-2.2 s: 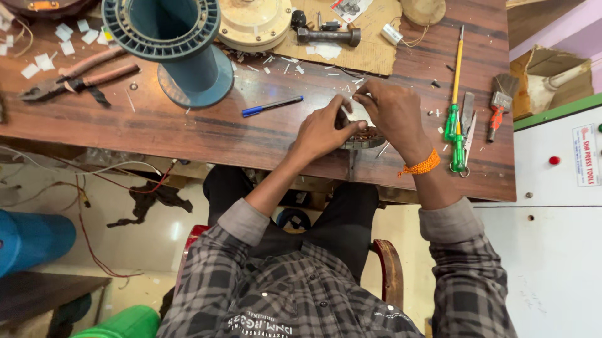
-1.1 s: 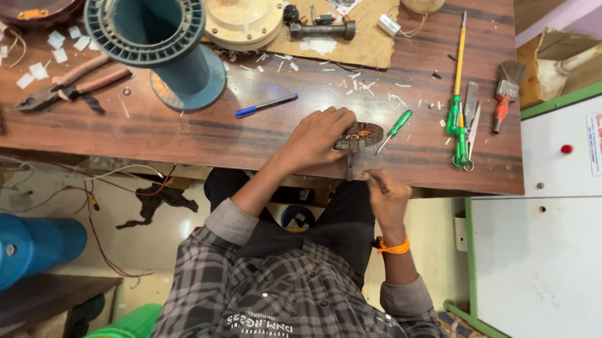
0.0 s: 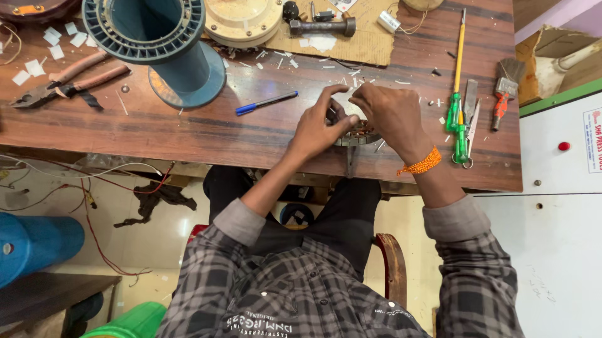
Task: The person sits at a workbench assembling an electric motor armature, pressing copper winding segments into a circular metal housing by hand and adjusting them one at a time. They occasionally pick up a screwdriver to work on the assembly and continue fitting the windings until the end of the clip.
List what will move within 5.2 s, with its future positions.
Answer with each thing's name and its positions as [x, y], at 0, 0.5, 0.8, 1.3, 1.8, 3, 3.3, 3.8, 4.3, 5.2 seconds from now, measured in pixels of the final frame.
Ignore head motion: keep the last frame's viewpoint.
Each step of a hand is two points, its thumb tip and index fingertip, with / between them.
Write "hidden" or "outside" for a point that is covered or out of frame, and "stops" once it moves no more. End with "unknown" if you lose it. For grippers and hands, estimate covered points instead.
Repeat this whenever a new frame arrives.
left hand: [352, 119]/[347, 98] [346, 131]/[356, 125] [351, 155]/[353, 128] [344, 147]/[351, 127] [359, 121]/[354, 98] [345, 131]/[355, 125] [350, 158]/[352, 129] [341, 149]/[348, 127] [355, 127]/[345, 117] [349, 135]/[358, 127]
right hand: [350, 100]/[363, 99] [352, 158]/[357, 152] [357, 173]/[359, 170] [379, 133]/[385, 134] [354, 97]/[363, 94] [350, 159]/[350, 155] [358, 173]/[358, 170] [378, 138]/[380, 135] [353, 106]/[365, 104] [359, 164]/[362, 163]

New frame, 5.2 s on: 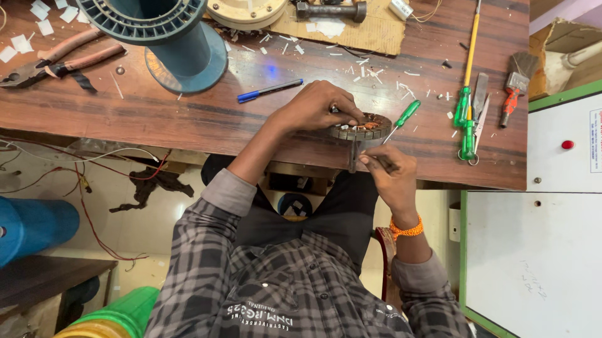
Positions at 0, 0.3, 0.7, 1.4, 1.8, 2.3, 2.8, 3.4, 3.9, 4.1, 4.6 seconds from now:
round metal motor armature with copper windings and shaft: [362, 127] [361, 127] [362, 133] [363, 129] [358, 131] [362, 132] [356, 140] [357, 114] [362, 111] stops
left hand: [352, 126]/[363, 118] [349, 141]/[354, 122] [348, 150]/[355, 128] [358, 137]/[354, 120] [360, 125]/[366, 114] [354, 129]/[365, 123] [342, 148]/[356, 136] [342, 123]/[355, 104] [351, 125]/[361, 105] [356, 107]/[361, 94] [360, 105]/[370, 90]
right hand: [362, 156]/[366, 156] [351, 172]/[353, 169] [391, 165]/[390, 162] [362, 103]/[373, 101] [363, 117]/[372, 112] [351, 162]/[357, 162] [377, 168]/[376, 165] [375, 142]/[374, 140] [374, 85]/[376, 84] [357, 79]/[363, 75] [372, 93]/[380, 90]

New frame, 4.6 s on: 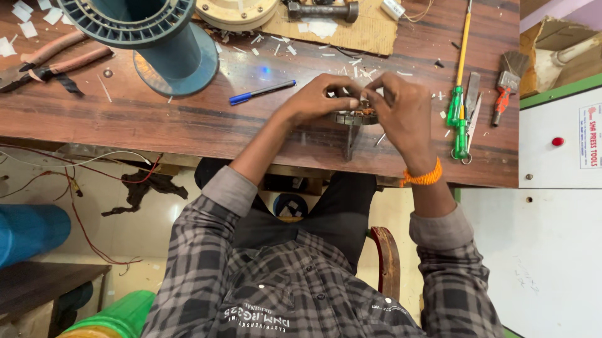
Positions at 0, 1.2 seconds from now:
left hand: [354, 105]/[364, 90] [352, 106]/[359, 102]
right hand: [365, 93]/[373, 90] [358, 153]/[359, 152]

